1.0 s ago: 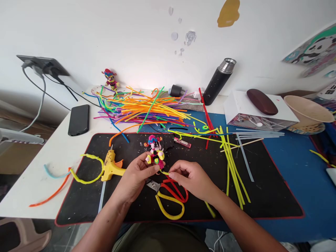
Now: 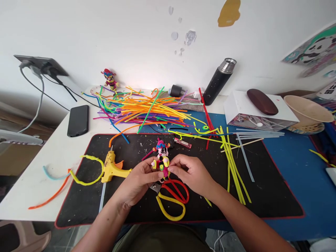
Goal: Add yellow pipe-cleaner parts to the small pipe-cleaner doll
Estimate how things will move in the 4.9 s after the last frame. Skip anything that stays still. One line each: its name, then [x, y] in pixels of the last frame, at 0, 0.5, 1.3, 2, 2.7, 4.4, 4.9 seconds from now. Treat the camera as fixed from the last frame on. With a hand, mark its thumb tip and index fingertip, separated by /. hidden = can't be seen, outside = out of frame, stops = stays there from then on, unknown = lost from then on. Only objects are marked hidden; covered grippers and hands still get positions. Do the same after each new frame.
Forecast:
small multicolored pipe-cleaner doll: [162, 158] [159, 157] [159, 157] [160, 156] [157, 156] hidden [5, 190]
long yellow pipe cleaner: [184, 170] [180, 172] [183, 170] [182, 169] [180, 168] hidden [86, 192]
yellow hot glue gun: [111, 168] [111, 168] [111, 168] [111, 168] [111, 168] [104, 170] [104, 168]
right hand: [168, 167]/[170, 171] [167, 176]/[167, 172] [168, 168]/[168, 173] [165, 166]/[170, 173] [164, 164]/[168, 172] [120, 186]/[123, 167] [119, 179]/[116, 170]

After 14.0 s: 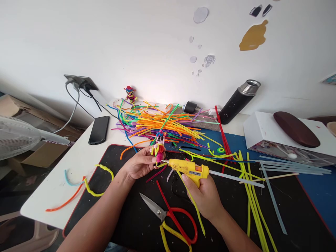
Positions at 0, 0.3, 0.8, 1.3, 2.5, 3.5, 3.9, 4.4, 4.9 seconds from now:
small multicolored pipe-cleaner doll: [159, 149] [159, 149] [159, 149] [159, 149] [156, 147] [122, 151] [132, 163] [144, 171] [151, 171]
long yellow pipe cleaner: [187, 190] [188, 191] [187, 191] [187, 191] [185, 182] [159, 193] [158, 196] [161, 188] [159, 188]
yellow hot glue gun: hidden [190, 171] [190, 171] [190, 171] hidden [153, 180] [160, 195] stops
left hand: [157, 160]/[161, 154] [158, 161]/[162, 154] [156, 160]/[162, 153] [157, 161]/[161, 153] [154, 158]/[158, 149] [117, 172]/[132, 154] [125, 183]/[139, 164] [140, 190]/[152, 174] [147, 190]/[156, 174]

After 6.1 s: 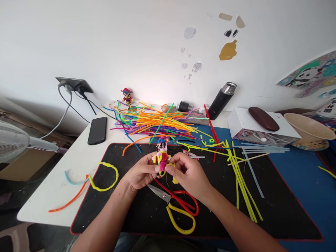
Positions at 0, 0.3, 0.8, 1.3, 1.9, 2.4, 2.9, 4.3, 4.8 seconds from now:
small multicolored pipe-cleaner doll: [162, 156] [163, 155] [165, 152] [166, 151] [169, 151] [170, 151] [172, 151] stops
long yellow pipe cleaner: [171, 165] [172, 162] [175, 159] [175, 158] [175, 158] [188, 182] [190, 185] [172, 166] [168, 165]
left hand: [161, 169]/[165, 160] [163, 168]/[165, 159] [167, 165]/[169, 156] [169, 162]/[169, 149] [169, 161]/[170, 150] [169, 163]/[170, 151] [169, 163]/[172, 152] [171, 166]/[168, 159] [169, 166]/[167, 159]
right hand: [165, 167]/[170, 167] [166, 165]/[170, 164] [169, 161]/[173, 160] [171, 158]/[173, 159] [170, 158]/[173, 159] [170, 161]/[170, 160] stops

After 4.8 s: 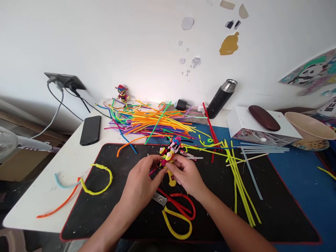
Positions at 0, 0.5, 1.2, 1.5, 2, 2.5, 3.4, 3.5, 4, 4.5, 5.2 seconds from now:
small multicolored pipe-cleaner doll: [170, 153] [165, 153] [164, 154] [163, 154] [163, 154] [162, 154] [156, 153] [156, 153] [157, 154] [158, 154] [160, 155]
long yellow pipe cleaner: [163, 168] [158, 167] [156, 166] [156, 166] [157, 168] [158, 168] [160, 164] [160, 164] [161, 162] [162, 162] [167, 160]
left hand: [165, 169]/[163, 162] [161, 168]/[160, 164] [160, 167]/[159, 165] [160, 166]/[159, 165] [161, 168]/[160, 166] [160, 161]/[157, 167] stops
right hand: [165, 162]/[164, 164] [162, 163]/[161, 165] [162, 161]/[160, 166] [162, 161]/[161, 167] [161, 161]/[161, 167] [162, 165]/[160, 168] [161, 164]/[159, 167] [161, 163]/[159, 167] [161, 164]/[160, 170] [162, 164]/[160, 172] [159, 166]/[159, 170]

